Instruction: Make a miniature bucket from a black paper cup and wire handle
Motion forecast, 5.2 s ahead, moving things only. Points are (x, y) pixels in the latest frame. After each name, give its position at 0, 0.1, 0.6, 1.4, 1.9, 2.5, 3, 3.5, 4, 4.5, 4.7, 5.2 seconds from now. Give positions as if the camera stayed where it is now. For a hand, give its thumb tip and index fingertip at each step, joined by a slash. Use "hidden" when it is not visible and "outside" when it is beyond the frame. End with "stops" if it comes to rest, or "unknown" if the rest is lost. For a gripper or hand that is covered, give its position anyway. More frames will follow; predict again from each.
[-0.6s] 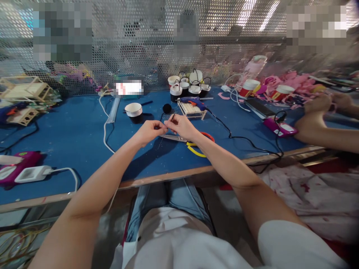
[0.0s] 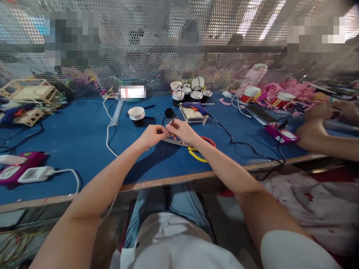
left hand: (171, 135)/(167, 138) (171, 135)/(168, 138) (171, 136)/(168, 138) (168, 134)/(167, 135) (171, 133)/(168, 136) (173, 134)/(168, 136) (169, 126)/(166, 128) (168, 126)/(166, 127) (172, 132)/(168, 133) (169, 132)/(168, 133) (167, 131)/(167, 133) (170, 133)/(167, 136)

